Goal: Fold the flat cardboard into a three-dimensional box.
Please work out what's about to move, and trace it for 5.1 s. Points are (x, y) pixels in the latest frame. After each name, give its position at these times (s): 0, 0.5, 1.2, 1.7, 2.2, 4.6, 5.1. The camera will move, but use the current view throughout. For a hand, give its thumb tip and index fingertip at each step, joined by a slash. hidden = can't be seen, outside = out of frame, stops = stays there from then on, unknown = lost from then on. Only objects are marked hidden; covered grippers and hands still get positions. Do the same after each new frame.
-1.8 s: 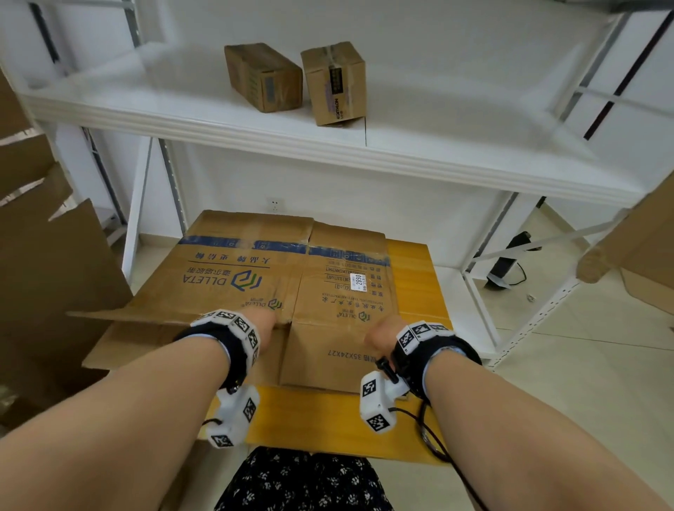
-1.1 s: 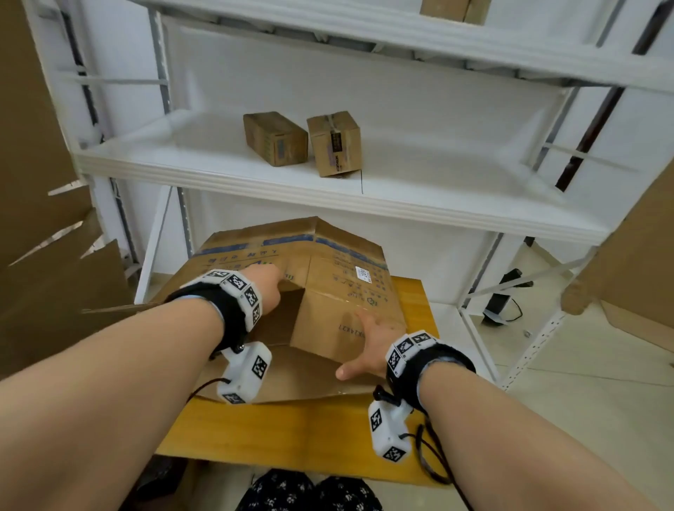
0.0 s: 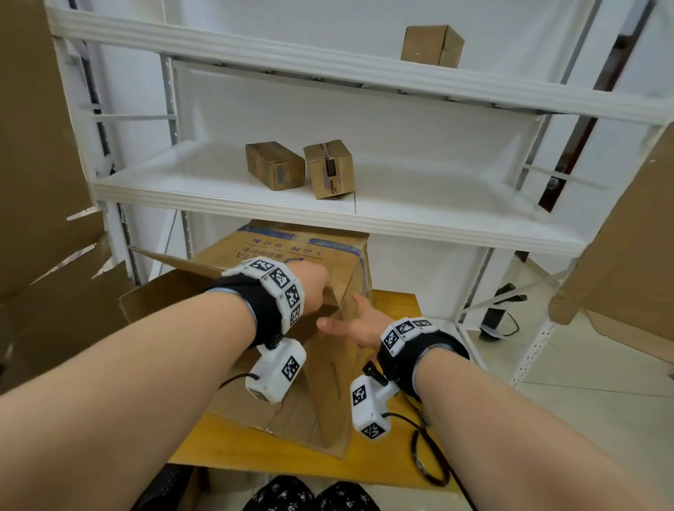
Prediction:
large printed cardboard box: (279, 311) (279, 315) (265, 322) (270, 327) (287, 319) (288, 230) (310, 223)
left hand: (313, 292)/(314, 295) (330, 296)/(331, 301) (333, 316)/(337, 306) (346, 309)/(348, 303) (174, 280)/(149, 285) (182, 228)/(172, 229) (202, 153)/(203, 153)
right hand: (314, 322)/(354, 292) (341, 329)/(354, 290) (332, 312)/(332, 301) (334, 311)/(336, 304) (338, 296)/(346, 288) (378, 231)/(374, 233) (379, 268)/(393, 237)

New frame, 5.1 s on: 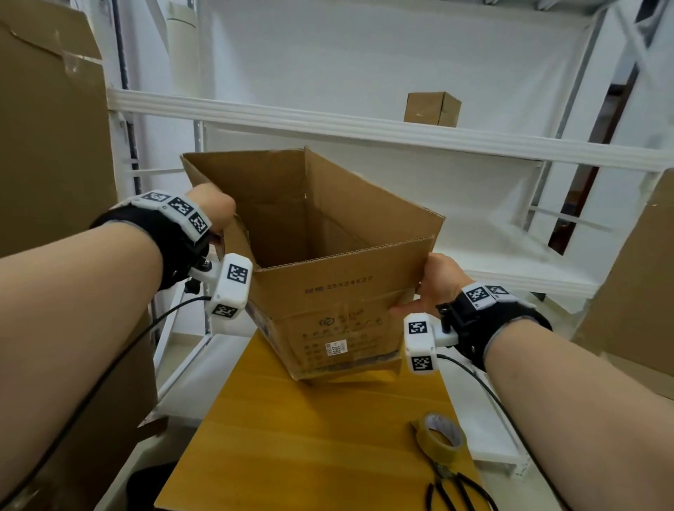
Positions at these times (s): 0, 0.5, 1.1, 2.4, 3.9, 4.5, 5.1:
large printed cardboard box: (321, 269) (324, 299) (326, 306) (334, 315) (334, 341) (305, 363) (315, 359)
left hand: (227, 209)/(227, 208) (238, 188)/(240, 193) (284, 202)/(299, 213) (297, 242)/(287, 207) (301, 269)/(294, 227) (261, 317)/(255, 281) (275, 318)/(268, 284)
right hand: (386, 312)/(399, 281) (426, 272)/(410, 272) (411, 264)/(403, 262) (415, 250)/(404, 252) (436, 286)/(427, 289) (387, 315)/(378, 315) (397, 318)/(391, 317)

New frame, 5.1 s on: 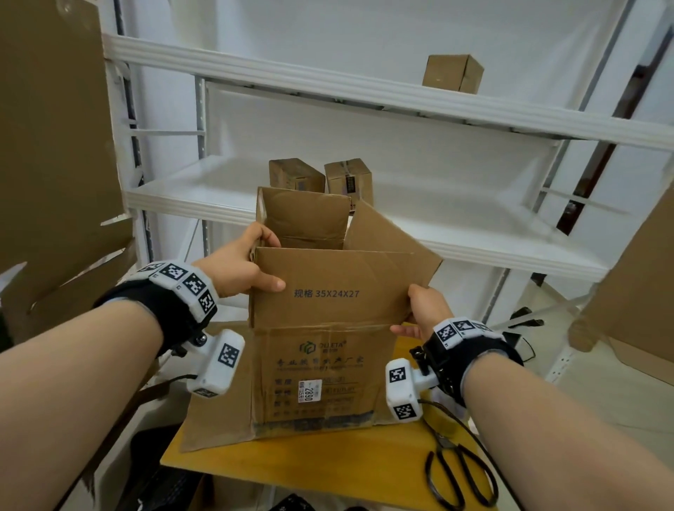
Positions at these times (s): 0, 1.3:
left hand: (286, 283)/(279, 248) (347, 347)/(336, 288)
right hand: (407, 291)/(401, 290) (404, 275)/(402, 290)

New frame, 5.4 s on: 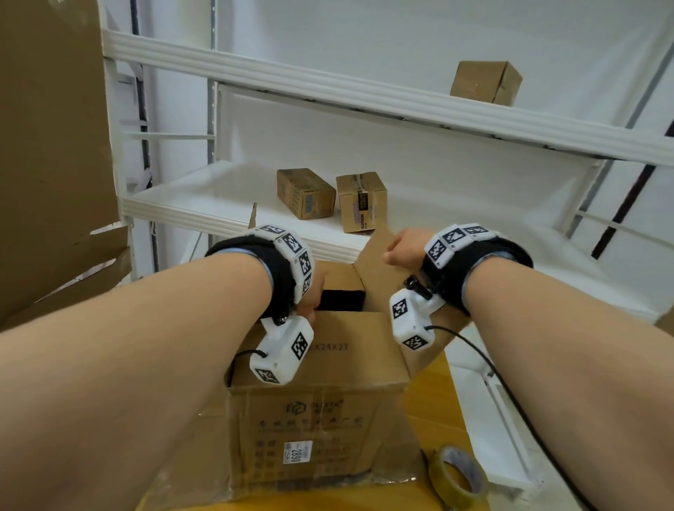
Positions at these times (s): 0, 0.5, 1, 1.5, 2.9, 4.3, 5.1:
large printed cardboard box: (316, 379) (327, 387) (320, 398) (309, 389) (311, 393) (306, 390) (304, 389)
right hand: (383, 255)/(391, 255) (394, 272)/(393, 274) (365, 302)/(354, 302) (358, 322)/(364, 325) (357, 343)/(350, 340) (355, 347)/(386, 335) (365, 358)/(372, 321)

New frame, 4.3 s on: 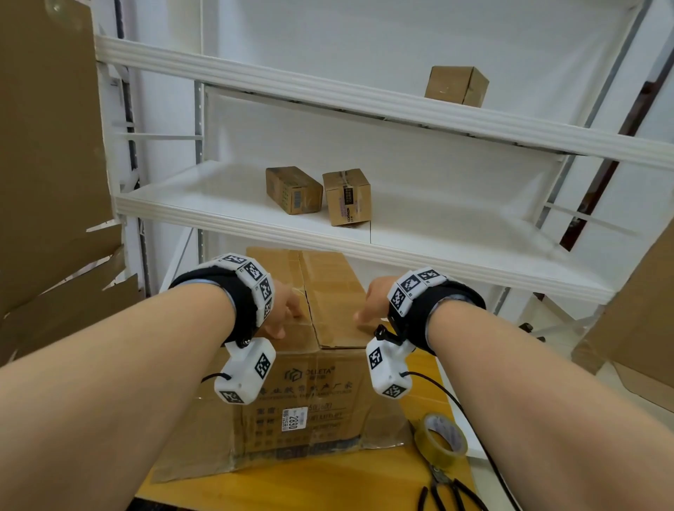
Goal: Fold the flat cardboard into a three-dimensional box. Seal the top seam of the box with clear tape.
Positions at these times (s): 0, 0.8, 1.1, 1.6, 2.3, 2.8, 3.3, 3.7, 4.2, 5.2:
large printed cardboard box: (303, 360) (301, 359) (301, 360) (302, 359) (291, 350) (302, 346) (312, 348) (313, 346) (308, 345) (305, 341)
roll of clear yellowish tape: (440, 440) (440, 440) (440, 440) (440, 440) (440, 440) (440, 440) (440, 440) (440, 440) (440, 440) (429, 425)
left hand: (280, 332)/(298, 310) (292, 343)/(298, 312) (281, 371)/(296, 313) (277, 370)/(298, 314) (295, 342)/(314, 301) (341, 342)/(338, 304) (351, 340)/(339, 276) (362, 340)/(345, 289) (388, 321)/(358, 280) (399, 318)/(363, 292)
right hand: (346, 322)/(373, 312) (355, 330)/(360, 300) (353, 330)/(358, 301) (370, 338)/(350, 307) (355, 324)/(350, 302) (349, 347)/(354, 297) (396, 343)/(370, 296) (394, 341)/(380, 284) (417, 295)/(421, 305) (430, 439)/(438, 446)

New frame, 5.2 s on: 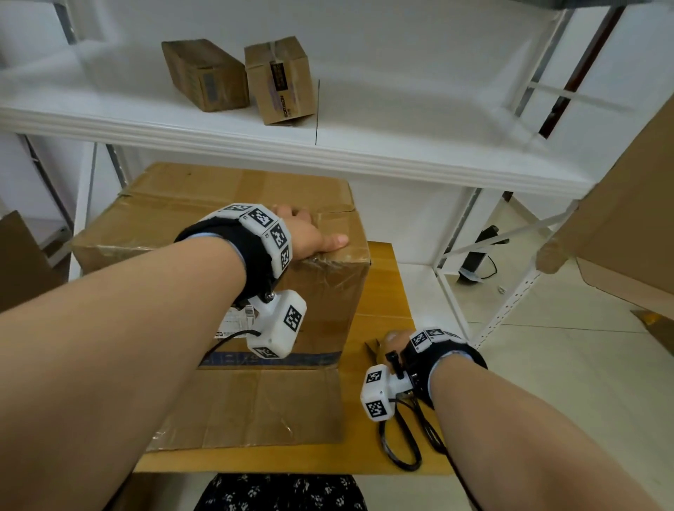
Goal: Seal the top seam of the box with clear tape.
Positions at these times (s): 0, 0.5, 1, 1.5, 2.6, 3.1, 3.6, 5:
roll of clear yellowish tape: (388, 348) (411, 254) (328, 153) (279, 180) (279, 183) (286, 190) (290, 193) (222, 171)
left hand: (346, 238)/(303, 208) (345, 236)/(302, 208) (312, 237)/(290, 200) (270, 207)/(251, 168) (239, 150)/(245, 149) (227, 177)/(233, 171) (238, 202)/(237, 187) (119, 163)/(116, 160)
right hand: (388, 362)/(397, 367) (417, 263)/(416, 253) (335, 167)/(329, 153) (294, 191)/(284, 183) (272, 207)/(298, 178) (296, 204)/(307, 186) (308, 206)/(310, 179) (245, 166)/(254, 165)

